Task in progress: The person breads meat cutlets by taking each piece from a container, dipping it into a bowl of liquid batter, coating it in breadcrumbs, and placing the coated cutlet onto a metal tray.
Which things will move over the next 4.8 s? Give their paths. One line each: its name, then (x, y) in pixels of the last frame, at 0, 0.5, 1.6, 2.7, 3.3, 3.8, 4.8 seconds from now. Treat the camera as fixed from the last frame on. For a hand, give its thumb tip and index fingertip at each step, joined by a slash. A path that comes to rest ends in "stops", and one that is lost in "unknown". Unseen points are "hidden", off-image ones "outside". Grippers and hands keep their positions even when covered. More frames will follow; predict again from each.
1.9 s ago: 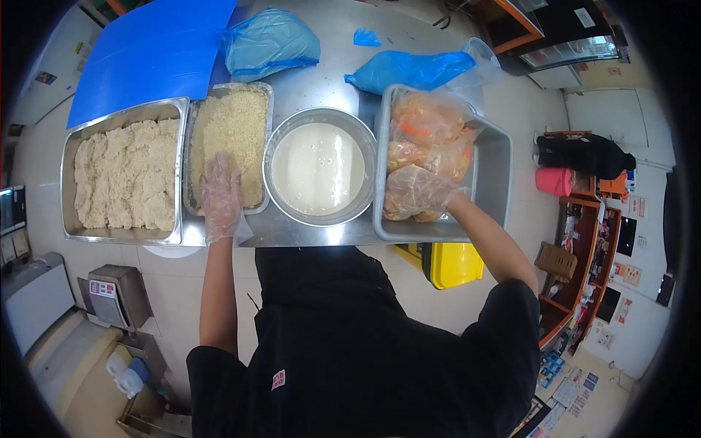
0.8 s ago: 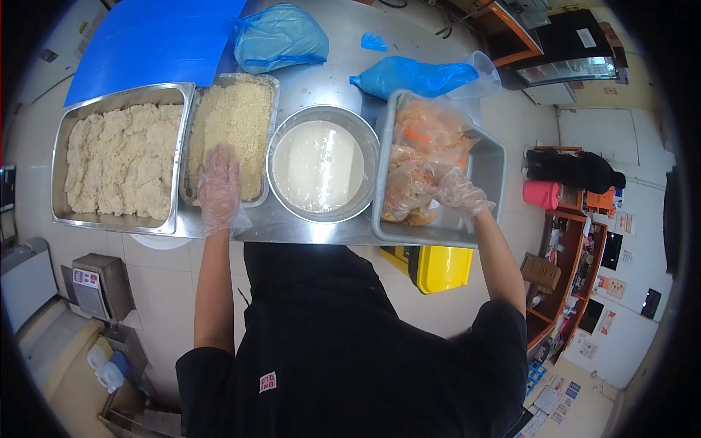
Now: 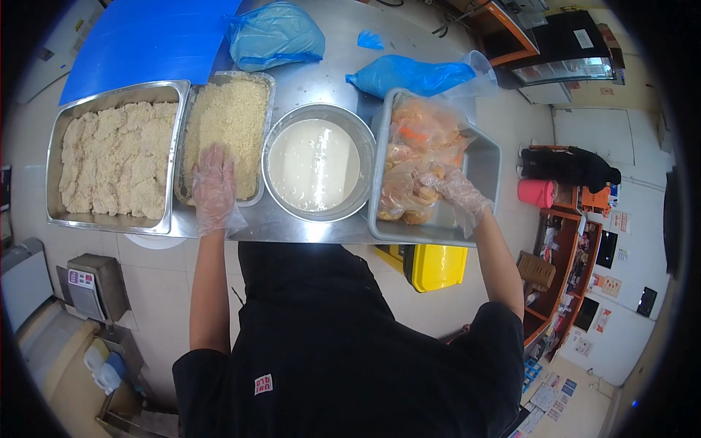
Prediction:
chicken cutlet: hidden (437, 176) (438, 170) (435, 166) (359, 169) (299, 143) (309, 151)
right hand: (420, 180)/(420, 167) (428, 182)/(426, 161) (439, 171)/(431, 156) (446, 171)/(444, 163) (393, 179)/(381, 168) (305, 155)/(313, 152) (320, 134)/(323, 131)

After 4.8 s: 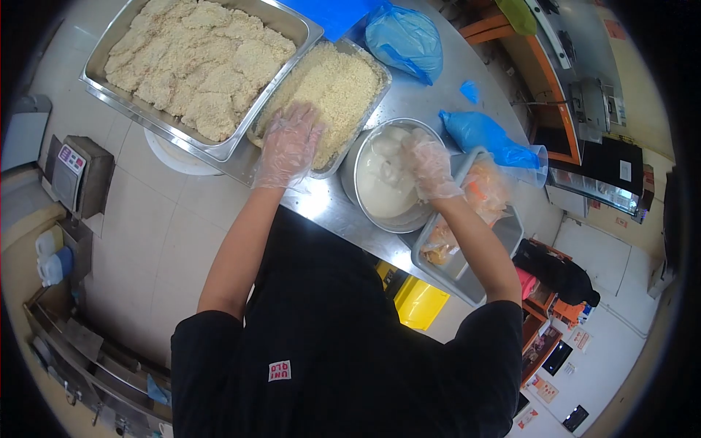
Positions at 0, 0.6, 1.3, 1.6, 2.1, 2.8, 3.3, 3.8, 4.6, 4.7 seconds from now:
chicken cutlet: (389, 159) (385, 176) (506, 186) (525, 190) (485, 185) (430, 176) (424, 185) (424, 176) (424, 181) (435, 178)
right hand: (407, 149)/(410, 149) (398, 187)/(401, 181) (544, 215)/(557, 205) (568, 220)/(581, 209) (528, 209)/(542, 201) (461, 196)/(468, 190) (457, 201)/(463, 199) (455, 194)/(460, 188) (454, 202)/(460, 198) (465, 201)/(469, 197)

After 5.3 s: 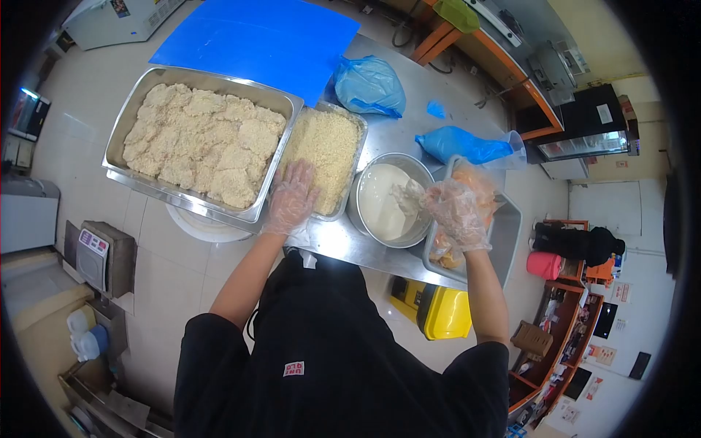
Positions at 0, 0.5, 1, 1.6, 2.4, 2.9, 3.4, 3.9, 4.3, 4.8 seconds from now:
chicken cutlet: (407, 197) (404, 204) (405, 187) (316, 143) (316, 143) (316, 143) (316, 143) (318, 144) stops
left hand: (317, 189)/(309, 165) (316, 188)/(307, 165) (318, 189)/(306, 162) (329, 205)/(285, 166) (307, 185)/(291, 170) (329, 176)/(295, 150) (321, 162)/(297, 140) (347, 136)/(317, 110) (334, 165)/(321, 128) (317, 154)/(302, 140)
right hand: (429, 199)/(432, 195) (424, 206)/(427, 201) (427, 183)/(433, 177) (338, 169)/(339, 162) (403, 185)/(402, 178) (403, 186)/(403, 179) (399, 190)/(400, 183) (401, 190)/(401, 184) (402, 191)/(402, 184) (394, 195)/(394, 188)

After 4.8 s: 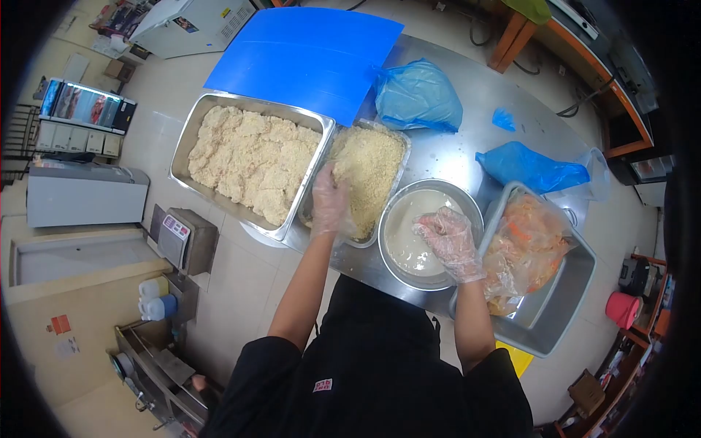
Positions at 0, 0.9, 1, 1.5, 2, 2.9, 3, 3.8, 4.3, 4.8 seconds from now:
chicken cutlet: (349, 171) (352, 171) (352, 171) (356, 182) (356, 195) (337, 184) (334, 185) (329, 184) (297, 140) (300, 140)
left hand: (345, 179)/(334, 163) (369, 191)/(367, 151) (360, 186)/(367, 153) (349, 194)/(358, 176) (371, 167)/(371, 146) (345, 191)/(342, 171) (341, 189)/(340, 174) (308, 185)/(312, 174) (306, 136)/(303, 125) (338, 139)/(335, 115)
right hand: (418, 231)/(420, 223) (424, 231)/(426, 223) (423, 229)/(425, 221) (423, 232)/(424, 226) (422, 232)/(424, 227) (422, 230)/(424, 225) (422, 230)/(423, 225) (419, 233)/(423, 226) (432, 231)/(435, 226) (437, 259)/(442, 254)

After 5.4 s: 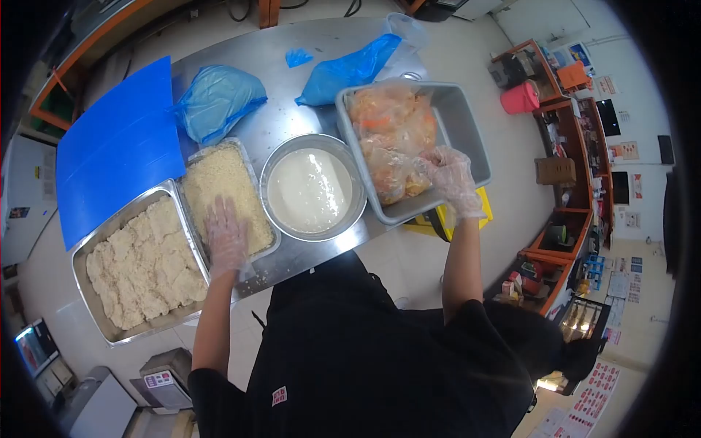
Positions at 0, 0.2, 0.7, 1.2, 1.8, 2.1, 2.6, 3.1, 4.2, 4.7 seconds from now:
chicken cutlet: hidden hidden hidden (406, 156) (360, 164) (300, 175) (317, 197) (299, 167) (339, 171) (349, 132)
left hand: (243, 221)/(229, 198) (244, 234)/(227, 214) (238, 237)/(221, 221) (238, 237)/(222, 222) (237, 238)/(223, 224) (236, 237)/(222, 224) (237, 237)/(222, 223) (237, 237)/(221, 224) (237, 236)/(223, 223) (234, 230)/(220, 214)
right hand: (420, 164)/(424, 161) (408, 150)/(410, 145) (389, 183)/(393, 177) (406, 163)/(410, 157) (373, 164)/(379, 153) (306, 189)/(306, 181) (309, 189)/(315, 178) (305, 170)/(299, 164) (356, 168)/(362, 154) (379, 117)/(384, 101)

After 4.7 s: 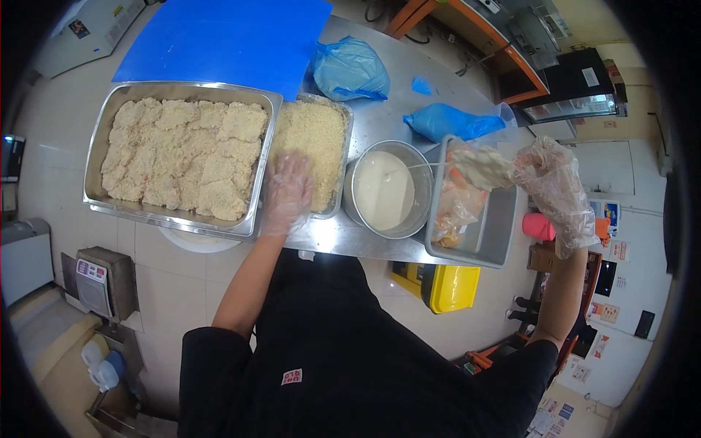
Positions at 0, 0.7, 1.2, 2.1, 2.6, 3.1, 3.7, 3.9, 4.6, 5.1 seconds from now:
chicken cutlet: (483, 166) (424, 184) (427, 186) (405, 195) (398, 190) (396, 184) (305, 138) (305, 138) hidden hidden
left hand: (310, 178)/(306, 157) (324, 181)/(322, 155) (311, 195)/(305, 167) (309, 191)/(301, 163) (309, 201)/(287, 167) (311, 200)/(282, 165) (322, 200)/(273, 165) (326, 197)/(279, 158) (309, 175)/(278, 156) (321, 158)/(291, 137)
right hand: (518, 170)/(525, 164) (448, 184)/(454, 173) (450, 183)/(456, 177) (426, 196)/(431, 192) (419, 192)/(423, 189) (417, 177)/(422, 176) (347, 174)/(348, 162) (397, 171)/(399, 162) (393, 182)/(389, 172) (393, 184)/(389, 174)

